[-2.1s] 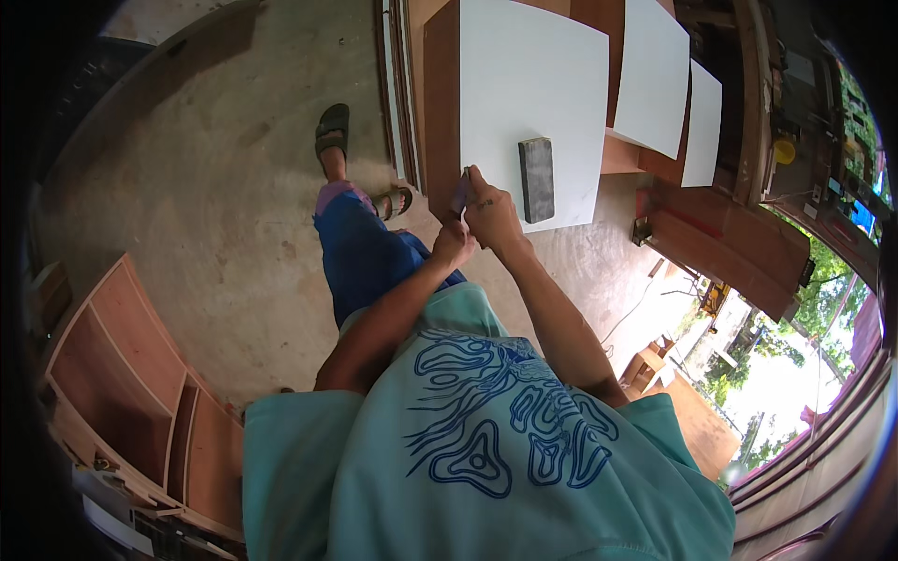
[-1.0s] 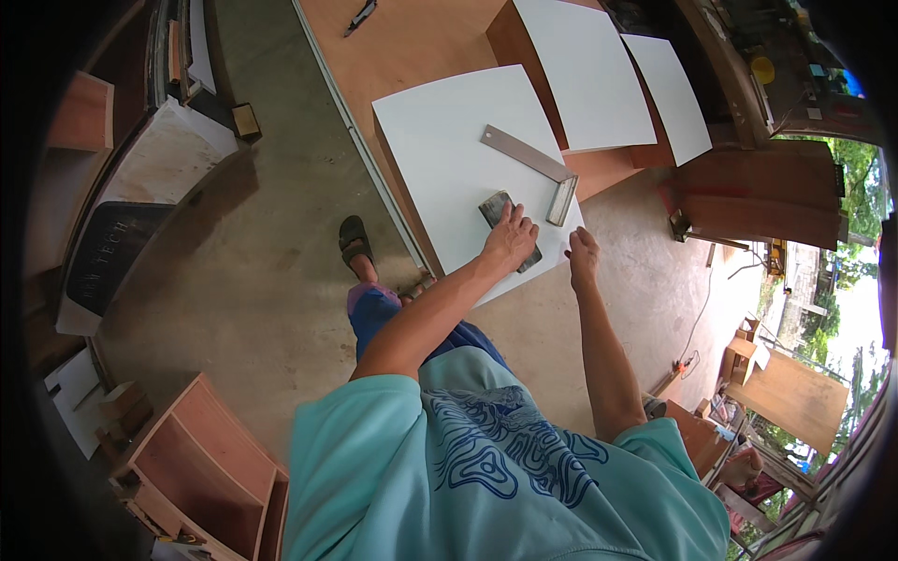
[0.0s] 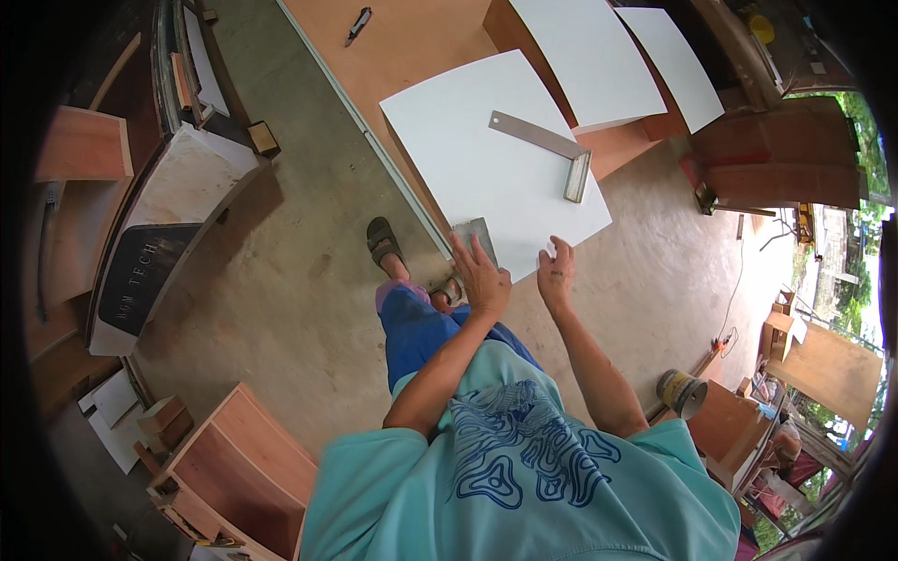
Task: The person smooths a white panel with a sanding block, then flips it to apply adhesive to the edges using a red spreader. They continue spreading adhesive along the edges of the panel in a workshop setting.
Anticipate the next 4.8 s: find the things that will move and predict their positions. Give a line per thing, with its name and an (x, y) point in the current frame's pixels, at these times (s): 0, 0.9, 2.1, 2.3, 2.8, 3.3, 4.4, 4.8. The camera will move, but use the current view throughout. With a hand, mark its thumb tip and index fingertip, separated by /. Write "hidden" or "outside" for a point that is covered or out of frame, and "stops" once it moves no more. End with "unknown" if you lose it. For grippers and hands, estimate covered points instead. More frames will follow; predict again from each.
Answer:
gray sanding block: (476, 245) (450, 241) (380, 128) (411, 178) (491, 328) (459, 260) (373, 125) (451, 257)
left hand: (507, 267)/(471, 237) (460, 242)/(438, 233) (372, 114)/(372, 113) (409, 165)/(403, 157) (503, 336)/(493, 325) (469, 265)/(457, 252) (371, 107)/(375, 118) (456, 249)/(448, 243)
right hand: (545, 253)/(553, 238) (508, 174)/(515, 154) (505, 175)/(512, 156) (500, 169)/(509, 151) (502, 161)/(511, 143) (505, 171)/(512, 153) (499, 171)/(507, 153) (496, 163)/(504, 147)

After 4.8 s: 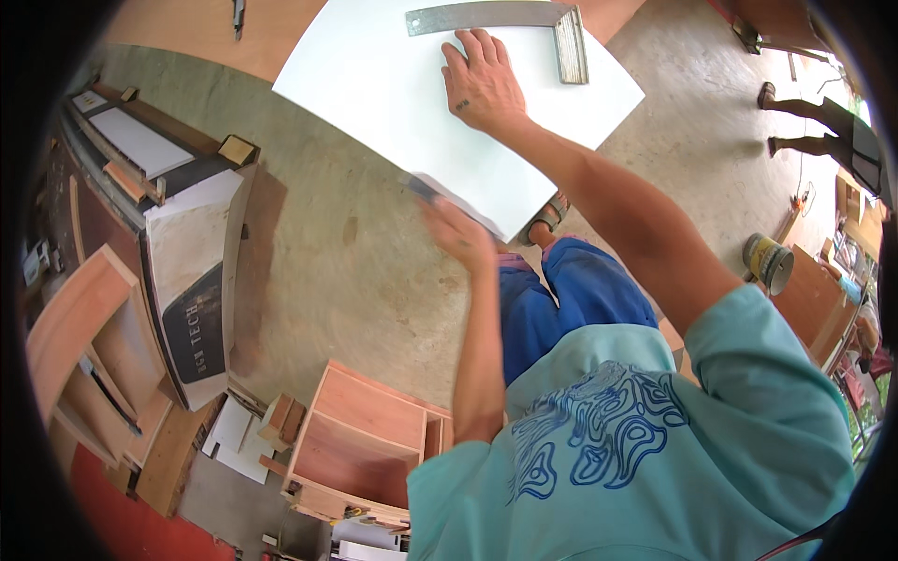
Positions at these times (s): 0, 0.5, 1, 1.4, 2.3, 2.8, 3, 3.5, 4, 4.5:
gray sanding block: (446, 205) (512, 273) (684, 236) hidden hidden hidden hidden (659, 264) (620, 311) (629, 284)
left hand: (443, 200)/(438, 189) (511, 271)/(481, 261) (558, 183)/(522, 150) (419, 85)/(377, 68) (344, 73)/(335, 88) (495, 188)/(480, 192) (520, 234)/(511, 233) (538, 231)/(523, 219) (528, 223)/(553, 190) (525, 217)/(540, 172)
right hand: (450, 69)/(451, 46) (529, 270)/(510, 240) (680, 258)/(681, 237) unknown

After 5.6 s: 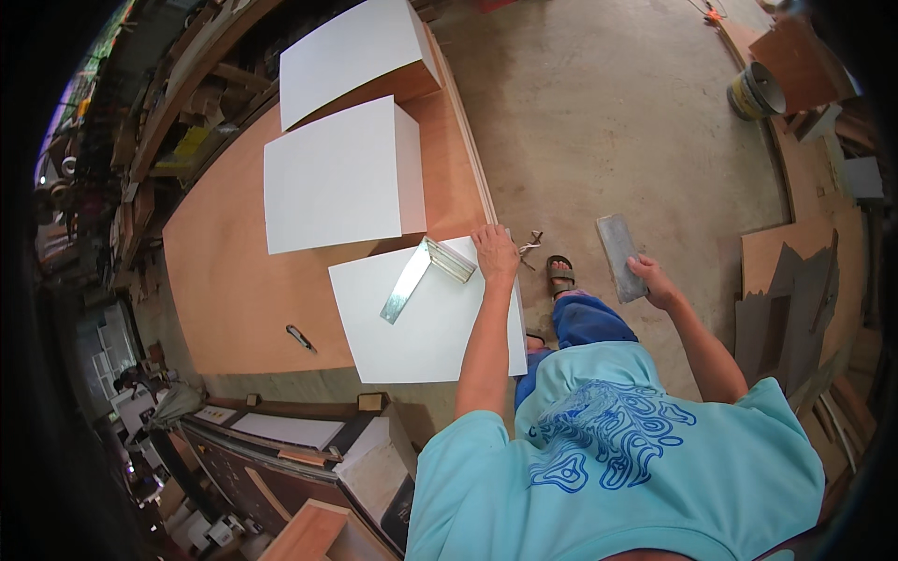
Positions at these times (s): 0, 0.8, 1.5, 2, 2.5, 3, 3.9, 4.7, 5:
gray sanding block: (622, 257) (512, 255) (529, 293) (527, 325) (541, 352) (544, 360) (439, 269) (491, 293) (508, 327)
white-paneled wooden box: (424, 311) (438, 327) (445, 333) (446, 337) (449, 339) (456, 333) (421, 339) (435, 333) (425, 324)
left hand: (509, 242)/(500, 234) (554, 293)/(549, 278) (482, 400)/(461, 410) (479, 413)/(494, 408) (464, 424)/(477, 422) (460, 407)/(469, 410) (438, 412)/(449, 404) (397, 397)/(410, 394) (363, 354)/(371, 354)
right hand: (628, 260)/(619, 263) (517, 246)/(516, 258) (534, 289)/(526, 292) (535, 328)/(537, 317) (548, 355)/(552, 347) (548, 365)/(549, 356) (443, 271)/(444, 252) (493, 299)/(503, 282) (512, 337)/(523, 319)

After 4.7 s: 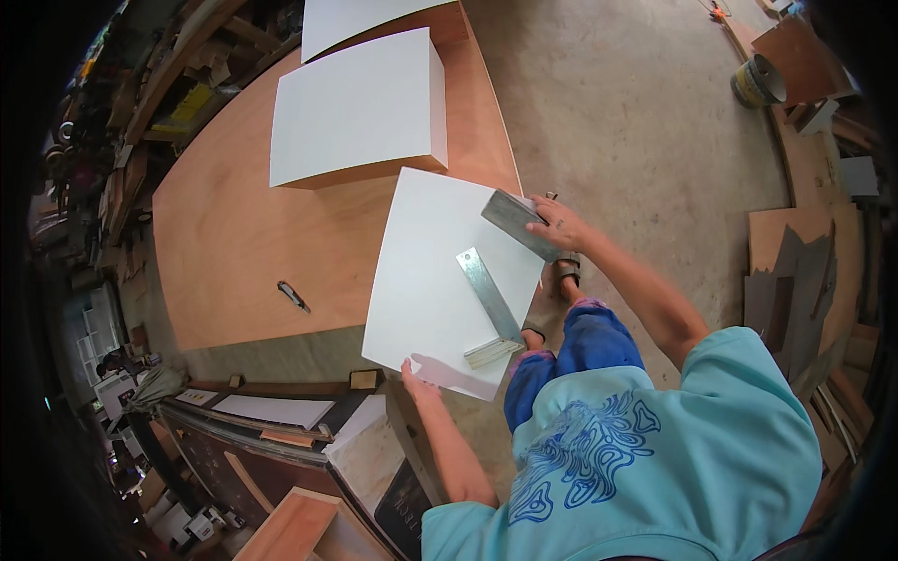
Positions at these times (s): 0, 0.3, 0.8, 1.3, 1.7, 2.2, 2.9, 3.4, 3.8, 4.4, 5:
gray sanding block: (523, 226) (540, 266) (523, 307) (604, 338) (555, 335) (526, 287) (493, 192) (497, 206) (527, 286) (540, 332) (532, 299)
white-paneled wooden box: (453, 278) (442, 268) (433, 269) (437, 276) stops
left hand: (403, 358)/(416, 357) (366, 307)/(374, 310) (357, 274)/(340, 273) (526, 287)/(500, 251) (483, 202)/(465, 179) (481, 194)/(467, 180) (483, 201)/(471, 186) (484, 204)/(473, 187) (482, 197)/(472, 183) (501, 254)/(480, 233) unknown
right hand: (528, 229)/(536, 216) (547, 275)/(555, 260) (528, 319)/(533, 307) (607, 350)/(606, 328) (551, 352)/(557, 320) (518, 305)/(525, 277) (491, 213)/(501, 190) (494, 228)/(504, 204) (522, 302)/(530, 277) (531, 346)/(541, 325) (525, 310)/(533, 290)

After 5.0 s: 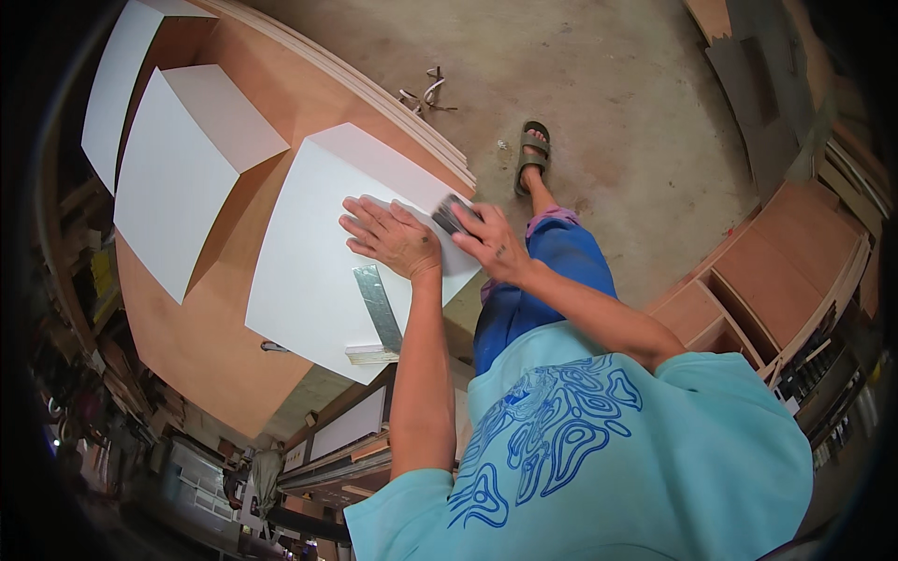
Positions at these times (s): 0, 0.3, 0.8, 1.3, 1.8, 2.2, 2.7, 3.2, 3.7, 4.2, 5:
gray sanding block: (459, 220) (471, 234) (407, 182) (462, 174) (522, 258) (486, 227) (448, 188) (438, 189) (429, 188) (365, 143) (390, 160)
right hand: (458, 240)/(455, 209) (462, 246)/(458, 215) (409, 205)/(405, 176) (450, 161)/(450, 139) (517, 266)/(517, 207) (481, 234)/(481, 176) (445, 205)/(447, 148) (429, 194)/(423, 132) (410, 184)/(402, 121) (361, 150)/(346, 92) (380, 167)/(365, 105)

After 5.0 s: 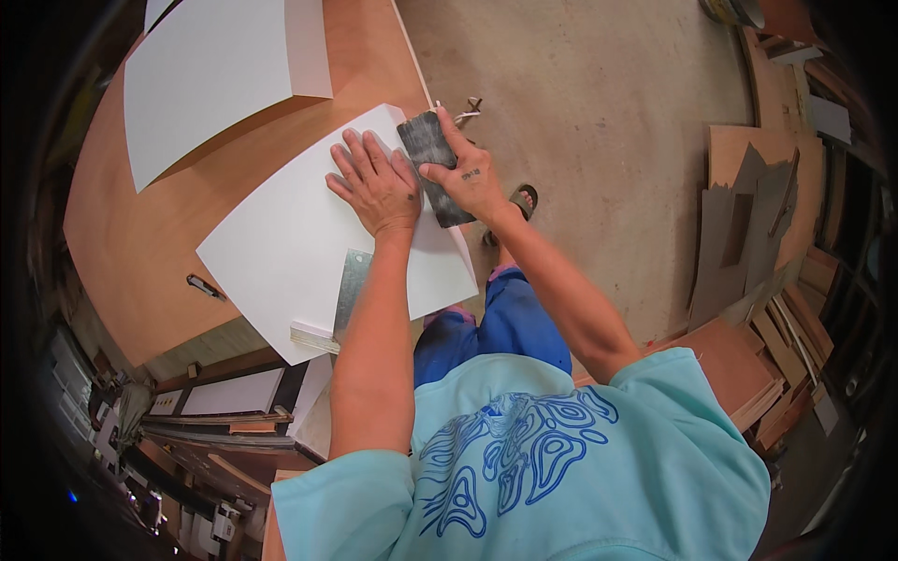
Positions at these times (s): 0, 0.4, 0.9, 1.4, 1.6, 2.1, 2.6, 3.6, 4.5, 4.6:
gray sanding block: (438, 168) (509, 317) (496, 304) (467, 229) (469, 239) (421, 134) (411, 84) (621, 288) (468, 303) (472, 294)
left hand: (397, 154)/(366, 135) (388, 150)/(359, 131) (390, 149)/(361, 131) (395, 151)/(366, 132) (396, 154)/(367, 134) (398, 157)/(368, 138) (398, 159)/(368, 139) (447, 174)/(412, 150) (394, 187)/(375, 166) (393, 187)/(377, 166)
right hand: (426, 170)/(445, 109) (503, 328)/(518, 281) (487, 306)/(507, 258) (463, 238)/(482, 186) (464, 242)/(480, 186) (415, 143)/(434, 83) (404, 83)/(424, 32) (621, 285)/(629, 276) (483, 304)/(464, 299) (482, 294)/(462, 290)

